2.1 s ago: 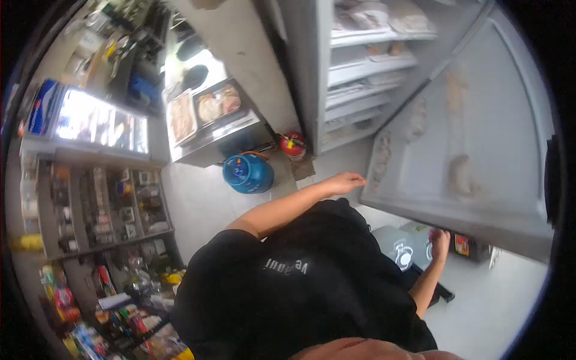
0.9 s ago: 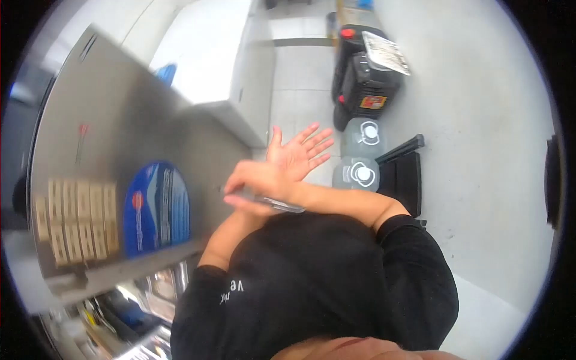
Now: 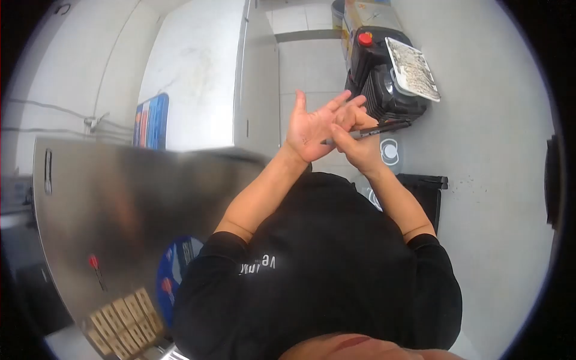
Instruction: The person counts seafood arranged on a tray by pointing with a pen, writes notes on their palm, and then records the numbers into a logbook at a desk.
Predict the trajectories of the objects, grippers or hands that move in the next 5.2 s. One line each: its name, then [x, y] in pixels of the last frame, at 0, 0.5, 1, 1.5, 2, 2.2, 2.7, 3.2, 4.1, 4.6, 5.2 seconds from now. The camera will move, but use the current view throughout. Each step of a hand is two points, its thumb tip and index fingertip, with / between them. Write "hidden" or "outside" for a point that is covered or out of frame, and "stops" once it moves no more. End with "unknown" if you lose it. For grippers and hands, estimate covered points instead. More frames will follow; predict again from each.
black pen: [367, 132] [341, 52] [365, 36] [380, 30] [374, 26] [371, 26] [366, 27] [369, 26] [367, 19] [379, 47] [430, 122]
left hand: [295, 90]/[354, 94] [293, 20]/[341, 25] [314, 10]/[350, 26] [335, 3]/[373, 17] [327, 0]/[369, 12] [325, 0]/[369, 11] unknown
right hand: [330, 128]/[342, 134] [310, 42]/[318, 51] [340, 25]/[342, 31] [356, 20]/[360, 26] [351, 17]/[355, 23] [347, 18]/[351, 22] [340, 20]/[346, 24] [344, 19]/[349, 23] [343, 10]/[346, 17] [356, 32]/[359, 36] [426, 108]/[421, 115]

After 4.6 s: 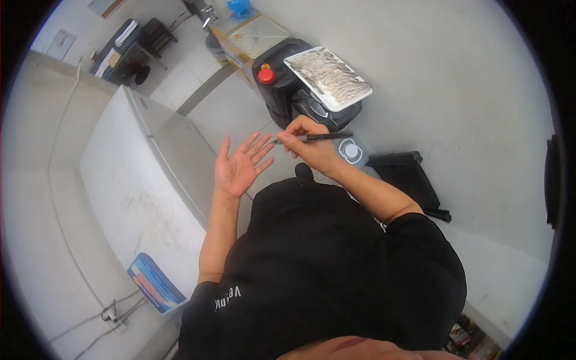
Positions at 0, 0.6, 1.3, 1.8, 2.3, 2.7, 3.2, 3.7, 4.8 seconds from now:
black pen: [314, 138] [379, 125] [371, 110] [361, 116] [368, 104] [368, 104] [371, 105] [368, 105] [359, 112]
left hand: [227, 136]/[261, 132] [246, 81]/[261, 87] [284, 55]/[281, 55] [285, 64]/[286, 64] [276, 83]/[274, 84] [281, 75]/[279, 76] [282, 70]/[279, 69] [300, 46]/[302, 45] [300, 52]/[306, 54]
right hand: [281, 138]/[285, 137] [369, 116]/[367, 123] [362, 102]/[361, 108] [354, 109]/[351, 109] [364, 94]/[364, 93] [362, 94]/[363, 96] [365, 94]/[368, 94] [371, 101]/[371, 90] [363, 113]/[363, 101]

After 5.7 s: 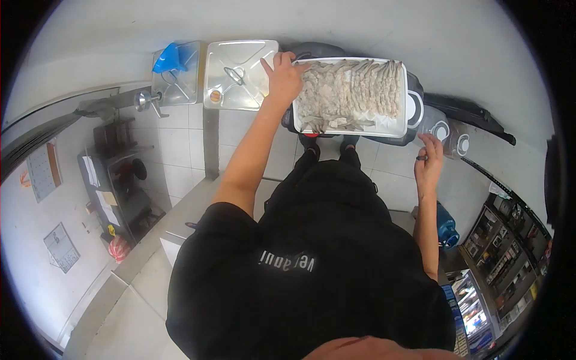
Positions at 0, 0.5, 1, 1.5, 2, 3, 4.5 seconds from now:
black pen: [421, 158] [425, 160] [426, 162] [425, 163] [424, 164] [428, 155] [402, 129]
left hand: [296, 75]/[308, 67] [309, 83]/[320, 73] [309, 82]/[321, 73] [310, 77]/[319, 72] [317, 74]/[321, 67] [315, 70]/[321, 63] [325, 67]/[335, 63]
right hand: [426, 155]/[421, 135] [428, 156]/[424, 138] [429, 158]/[426, 140] [429, 160]/[426, 143] [428, 162]/[426, 144] [432, 155]/[429, 135] [399, 129]/[400, 127]

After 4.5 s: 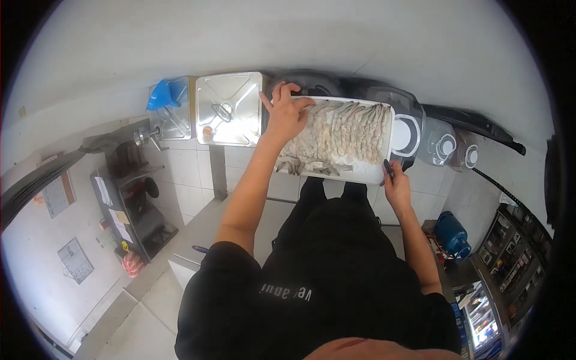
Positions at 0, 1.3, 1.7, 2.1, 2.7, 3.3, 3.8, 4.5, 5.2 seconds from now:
black pen: [389, 169] [390, 165] [388, 163] [390, 160] stops
left hand: [301, 112]/[311, 106] [301, 113]/[312, 108] [302, 115]/[318, 110] [302, 120]/[322, 115] [254, 168]/[270, 160] [270, 173]/[281, 164] [267, 176]/[278, 169] [275, 179]/[289, 171] [281, 181]/[295, 175]

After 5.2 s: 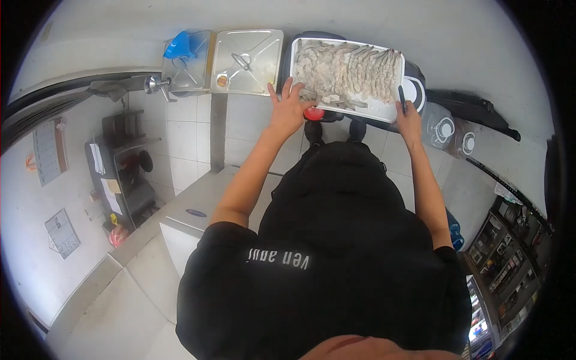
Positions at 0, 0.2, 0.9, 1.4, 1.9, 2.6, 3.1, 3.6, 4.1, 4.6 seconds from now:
left hand: [301, 109]/[314, 104] [304, 106]/[316, 102] [317, 106]/[328, 101] [324, 110]/[334, 104] [326, 110]/[337, 105] [328, 113]/[340, 108] [329, 113]/[340, 108] [328, 113]/[340, 108] [323, 109]/[336, 102] [288, 90]/[287, 84]

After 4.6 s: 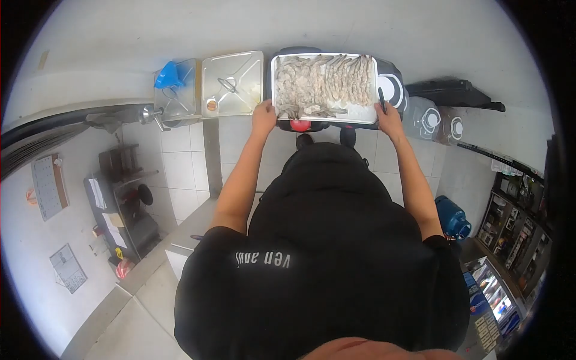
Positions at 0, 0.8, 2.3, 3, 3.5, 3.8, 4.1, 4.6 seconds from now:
black pen: [382, 100] [384, 105] [387, 112] [367, 110] [324, 78] [320, 73] stops
left hand: [272, 108]/[271, 102] [270, 118]/[265, 105] [309, 116]/[307, 108] [291, 137]/[286, 129] [270, 161]/[262, 153] [263, 155]/[256, 147] [257, 143]/[251, 135] [247, 118]/[244, 109]
right hand: [375, 104]/[377, 105] [383, 110]/[385, 115] [387, 115]/[387, 117] [375, 115]/[364, 105] [341, 80]/[327, 64] [336, 75]/[323, 59] [338, 73]/[325, 55] [335, 76]/[324, 54]

